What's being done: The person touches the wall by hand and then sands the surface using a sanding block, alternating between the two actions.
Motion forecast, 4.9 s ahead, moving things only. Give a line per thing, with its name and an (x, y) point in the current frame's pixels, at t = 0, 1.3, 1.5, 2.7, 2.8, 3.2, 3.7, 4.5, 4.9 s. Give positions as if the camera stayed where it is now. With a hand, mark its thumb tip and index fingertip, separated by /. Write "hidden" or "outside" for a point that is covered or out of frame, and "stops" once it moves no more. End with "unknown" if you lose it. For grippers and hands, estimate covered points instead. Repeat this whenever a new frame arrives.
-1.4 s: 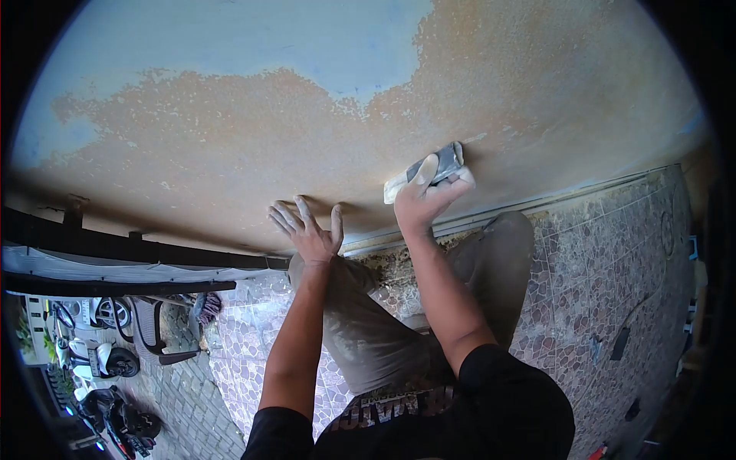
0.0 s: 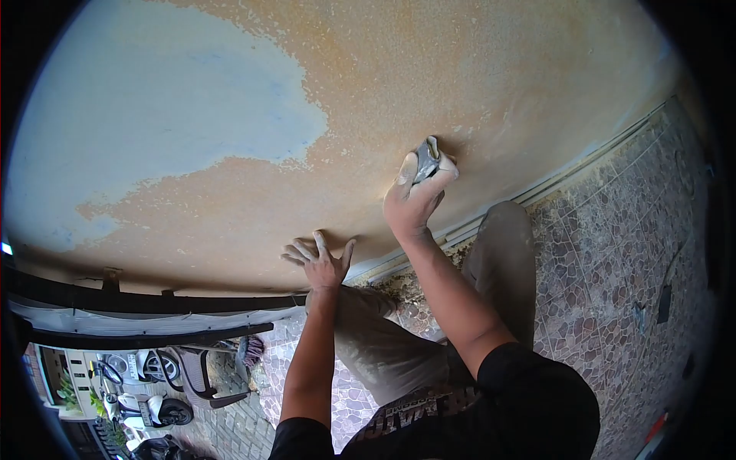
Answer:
sanding block with gray sandpaper: (424, 161) (418, 163) (401, 198) (437, 155) (424, 171) (432, 150) (412, 172) (421, 164) (412, 183)
right hand: (406, 165)/(426, 161) (400, 165)/(420, 161) (393, 189)/(410, 186) (418, 155)/(439, 153) (406, 168)/(426, 165) (407, 156)/(429, 152) (394, 171)/(413, 167) (400, 165)/(419, 164) (393, 181)/(412, 177)

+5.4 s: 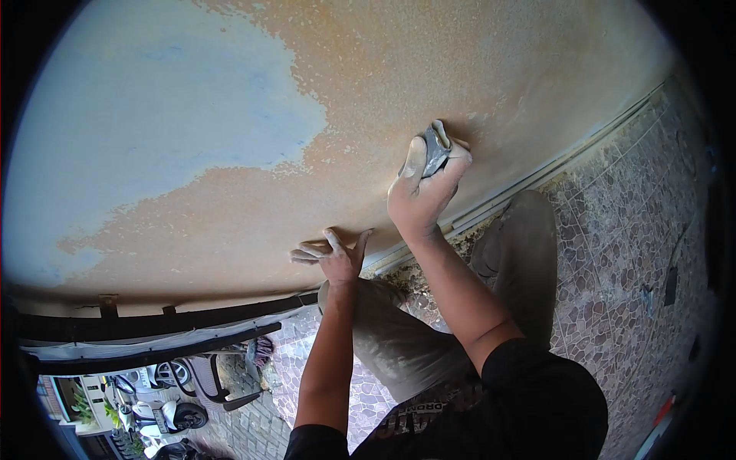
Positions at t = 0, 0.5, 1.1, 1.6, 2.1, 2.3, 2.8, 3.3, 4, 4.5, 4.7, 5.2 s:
sanding block with gray sandpaper: (434, 149) (430, 162) (394, 208) (396, 210) (403, 200) (438, 153) (428, 169) (408, 194) (412, 185) (401, 194) (390, 212) (395, 221)
right hand: (405, 157)/(427, 154) (405, 165)/(426, 161) (384, 197)/(399, 191) (388, 196)/(407, 191) (392, 188)/(411, 182) (408, 158)/(430, 156) (409, 163)/(429, 160) (398, 185)/(417, 180) (390, 186)/(411, 179) (381, 193)/(399, 183) (383, 203)/(396, 197) (387, 215)/(395, 208)

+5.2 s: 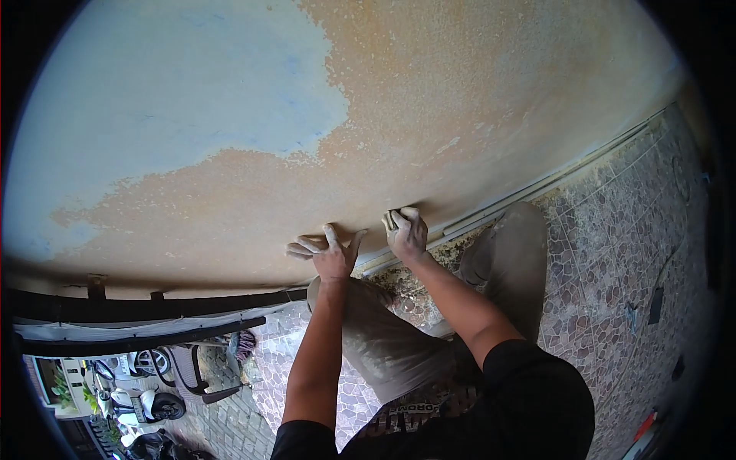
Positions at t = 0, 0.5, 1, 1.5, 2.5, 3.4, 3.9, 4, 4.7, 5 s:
sanding block with gray sandpaper: (391, 222) (438, 212) (419, 186) (431, 178) (423, 183) (432, 171) (412, 192) (393, 212) (435, 166) (421, 176)
right hand: (384, 216)/(393, 210) (449, 190)/(448, 190) (403, 179)/(420, 169) (412, 175)/(432, 168) (417, 174)/(438, 168) (418, 165)/(436, 155) (407, 180)/(424, 172) (393, 196)/(409, 187) (419, 163)/(438, 153) (404, 172)/(424, 162)

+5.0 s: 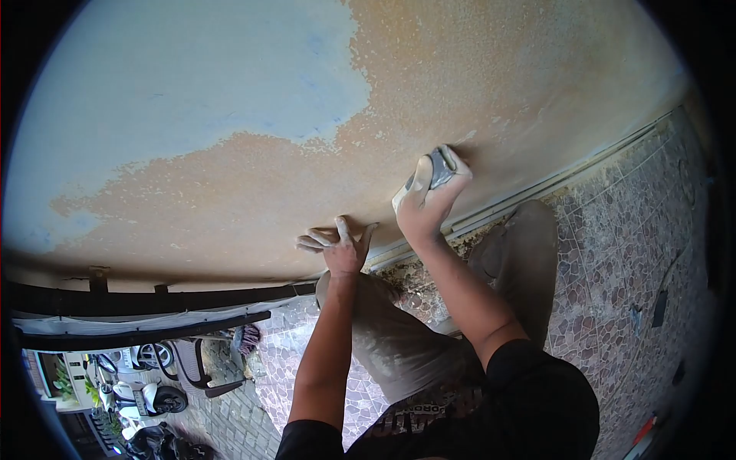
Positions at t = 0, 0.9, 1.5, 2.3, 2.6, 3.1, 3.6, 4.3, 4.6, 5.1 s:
sanding block with gray sandpaper: (437, 169) (414, 193) (466, 149) (452, 159) (412, 204) (418, 198) (429, 186) (416, 195) (446, 163) (457, 154)
right hand: (419, 165)/(440, 155) (402, 180)/(420, 170) (443, 145)/(466, 138) (431, 158)/(451, 150) (410, 191)/(424, 181) (413, 184)/(429, 174) (415, 183)/(432, 174) (410, 183)/(428, 177) (421, 165)/(441, 157) (432, 152)/(451, 146)

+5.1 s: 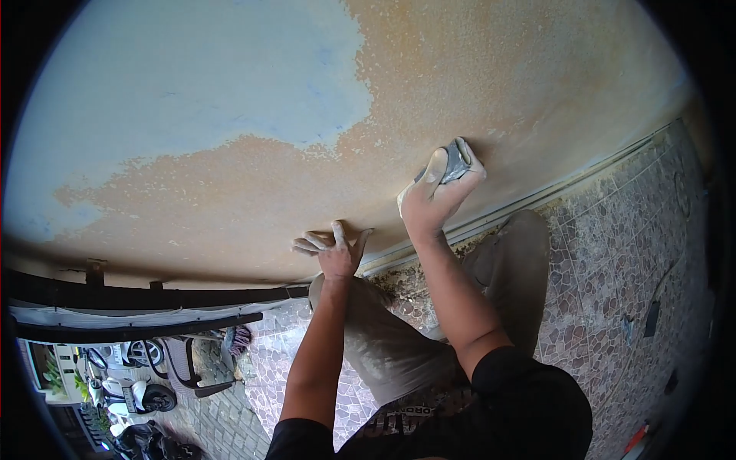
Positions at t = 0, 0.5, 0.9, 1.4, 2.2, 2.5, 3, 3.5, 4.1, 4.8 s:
sanding block with gray sandpaper: (452, 163) (451, 161) (458, 161) (455, 161) (429, 182) (395, 230) (354, 250) (299, 275) (434, 257) (430, 264)
left hand: (368, 235)/(329, 216) (367, 235)/(336, 217) (367, 236)/(336, 219) (367, 235)/(335, 219) (366, 235)/(328, 217) (366, 232)/(334, 213) (345, 242)/(315, 222) (346, 241)/(320, 218) (417, 213)/(393, 174) (414, 213)/(409, 171)
right hand: (428, 161)/(447, 156) (433, 156)/(454, 151) (432, 160)/(453, 157) (428, 162)/(448, 157) (410, 177)/(431, 169) (390, 231)/(394, 219) (206, 252)/(206, 245) (321, 280)/(311, 260) (427, 237)/(429, 232) (418, 244)/(424, 238)

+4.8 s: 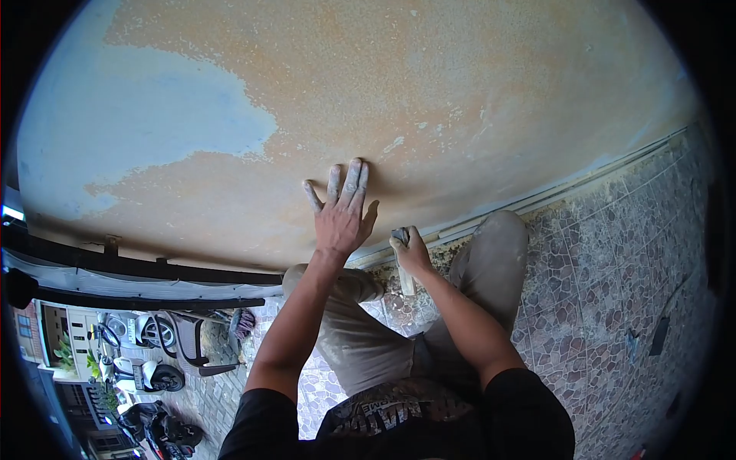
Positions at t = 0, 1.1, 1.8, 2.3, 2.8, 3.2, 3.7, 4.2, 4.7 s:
sanding block with gray sandpaper: (404, 259) (403, 261) (403, 258) (401, 259) (396, 240) (372, 240) (360, 206) (357, 202) (360, 183)
left hand: (374, 207)/(363, 168) (369, 246)/(364, 207) (370, 245)/(364, 207) (367, 237)/(358, 200) (352, 240)/(348, 205) (338, 228)/(315, 205) (337, 227)/(325, 210) stops
right hand: (391, 239)/(400, 233) (390, 245)/(400, 236) (391, 244)/(401, 234) (389, 243)/(399, 234) (391, 240)/(398, 230) (374, 212)/(372, 205) (356, 196)/(365, 186) (348, 195)/(355, 188) (352, 181)/(362, 172)

